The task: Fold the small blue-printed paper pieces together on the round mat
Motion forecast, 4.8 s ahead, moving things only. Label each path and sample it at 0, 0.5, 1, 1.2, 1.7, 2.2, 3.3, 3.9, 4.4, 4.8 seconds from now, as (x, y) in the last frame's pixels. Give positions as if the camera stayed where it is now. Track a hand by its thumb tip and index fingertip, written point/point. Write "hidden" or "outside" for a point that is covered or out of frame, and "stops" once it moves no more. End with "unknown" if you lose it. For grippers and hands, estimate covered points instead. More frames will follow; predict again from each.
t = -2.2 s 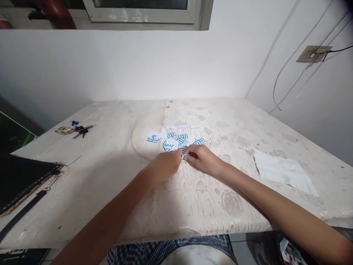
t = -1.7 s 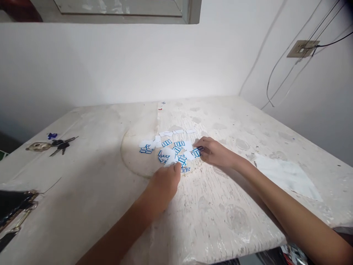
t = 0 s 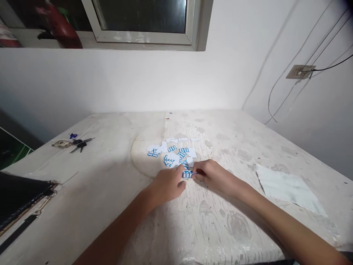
stack of blue-printed paper pieces: (187, 174) (188, 173) (186, 175) (188, 175) (187, 173) (189, 172) (178, 161) (183, 169) stops
blue-printed paper piece: (185, 164) hidden hidden hidden hidden hidden (185, 172) stops
left hand: (185, 180)/(182, 179) (182, 175)/(183, 176) (187, 176)/(185, 178) (185, 178)/(185, 176) (185, 175)/(184, 179) (185, 176)/(183, 176) (171, 164)/(171, 166) (177, 177)/(177, 177) (178, 174)/(178, 178) (176, 173)/(175, 177)
right hand: (198, 175)/(197, 180) (196, 170)/(190, 166) (189, 176)/(182, 172) (193, 178)/(183, 170) (196, 176)/(183, 170) (196, 174)/(189, 175) (194, 174)/(191, 172) (193, 168)/(195, 171) (195, 173)/(188, 164) (201, 163)/(194, 166)

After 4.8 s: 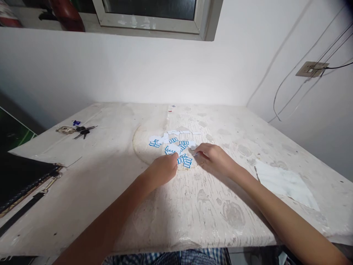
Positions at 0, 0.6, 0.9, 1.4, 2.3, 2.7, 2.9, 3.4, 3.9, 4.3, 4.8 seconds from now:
stack of blue-printed paper pieces: (182, 159) (182, 160) (182, 158) (182, 159) (183, 162) (174, 148) (180, 157) (184, 163) (183, 164) (181, 157) (175, 148)
left hand: (176, 162)/(175, 166) (178, 164)/(176, 167) (175, 163)/(175, 167) (174, 162)/(174, 166) (180, 165)/(180, 169) (168, 150)/(169, 153) (174, 159)/(173, 164) (179, 164)/(177, 169) (176, 170)/(176, 170) (173, 160)/(174, 163) (168, 152)/(169, 150)
right hand: (200, 154)/(194, 157) (189, 159)/(185, 158) (193, 167)/(190, 166) (192, 158)/(193, 162) (188, 161)/(184, 161) (193, 166)/(186, 168) (197, 157)/(190, 160) (191, 166)/(186, 159) (188, 161)/(188, 164) (194, 151)/(188, 147) (190, 149)/(190, 138)

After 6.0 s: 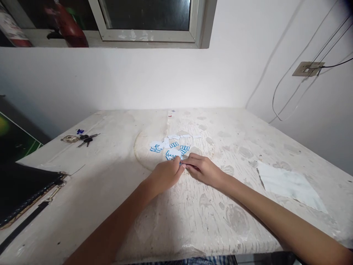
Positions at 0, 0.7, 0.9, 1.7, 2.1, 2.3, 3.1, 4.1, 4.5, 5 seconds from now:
blue-printed paper piece: (185, 149) (185, 149) (185, 149) (185, 149) (184, 149) (182, 150) (187, 159) (189, 163) (191, 161) hidden
left hand: (183, 166)/(178, 170) (184, 174)/(179, 169) (183, 172)/(180, 170) (176, 172)/(181, 172) (175, 176)/(181, 172) (175, 175)/(180, 172) (179, 172)/(180, 171) (182, 168)/(182, 165) (177, 167)/(180, 168) (183, 173)/(181, 170)
right hand: (189, 165)/(179, 164) (186, 166)/(185, 167) (183, 168)/(182, 167) (191, 162)/(185, 161) (184, 152)/(178, 146) (184, 155)/(178, 153) (189, 162)/(185, 159) (190, 167)/(180, 162) (191, 165)/(184, 163) (190, 167)/(181, 168)

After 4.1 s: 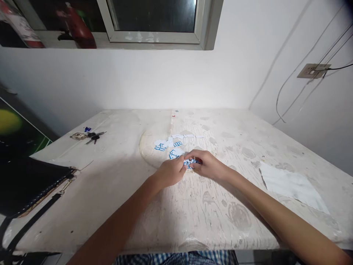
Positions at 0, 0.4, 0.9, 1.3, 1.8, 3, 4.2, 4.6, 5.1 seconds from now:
blue-printed paper piece: (178, 144) (178, 144) (178, 144) (178, 144) (178, 144) (178, 144) (178, 141) (191, 154) hidden
right hand: (193, 165)/(184, 160) (195, 163)/(188, 160) (193, 165)/(185, 166) (196, 161)/(192, 161) (193, 165)/(201, 165) (193, 164)/(193, 165) (181, 144)/(179, 144) (192, 155)/(191, 155) (190, 164)/(194, 158)

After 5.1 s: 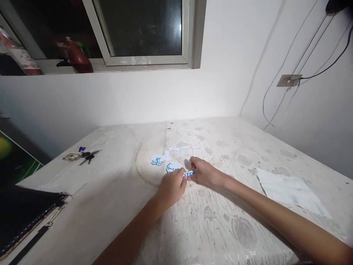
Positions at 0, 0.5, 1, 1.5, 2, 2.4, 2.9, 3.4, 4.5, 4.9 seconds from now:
white-backed paper piece: hidden (194, 144) (194, 145) (191, 150) (189, 175) hidden hidden hidden hidden hidden
white-backed paper piece: (184, 146) (184, 146) (184, 146) (184, 146) (184, 146) (184, 146) (183, 147) (185, 155) (191, 168) hidden
right hand: (189, 179)/(192, 171) (198, 148)/(193, 145) (198, 150)/(195, 150) (194, 151)/(190, 152) (196, 176)/(197, 179) (192, 176)/(195, 175) (186, 149)/(183, 148) (189, 155)/(184, 157) (198, 174)/(182, 167) (198, 177)/(179, 164)

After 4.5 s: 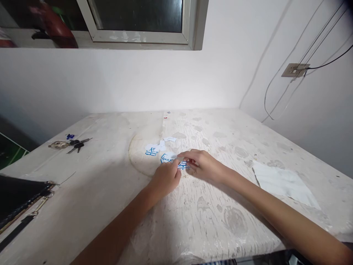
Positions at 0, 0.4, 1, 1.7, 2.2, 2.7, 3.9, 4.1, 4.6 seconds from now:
white-backed paper piece: (162, 145) (162, 145) (162, 145) (167, 147) (164, 149) (161, 151) (185, 165) (189, 164) (190, 163)
left hand: (177, 168)/(178, 171) (175, 173)/(176, 175) (176, 170)/(179, 174) (171, 175)/(177, 172) (173, 173)/(178, 170) (174, 174)/(178, 171) (180, 167)/(179, 172) stops
right hand: (192, 165)/(176, 158) (193, 169)/(172, 155) (189, 167)/(173, 156) (170, 159)/(168, 153) (167, 162)/(166, 159) (164, 157)/(165, 155) (193, 168)/(184, 164) (196, 162)/(189, 161) (195, 163)/(186, 163)

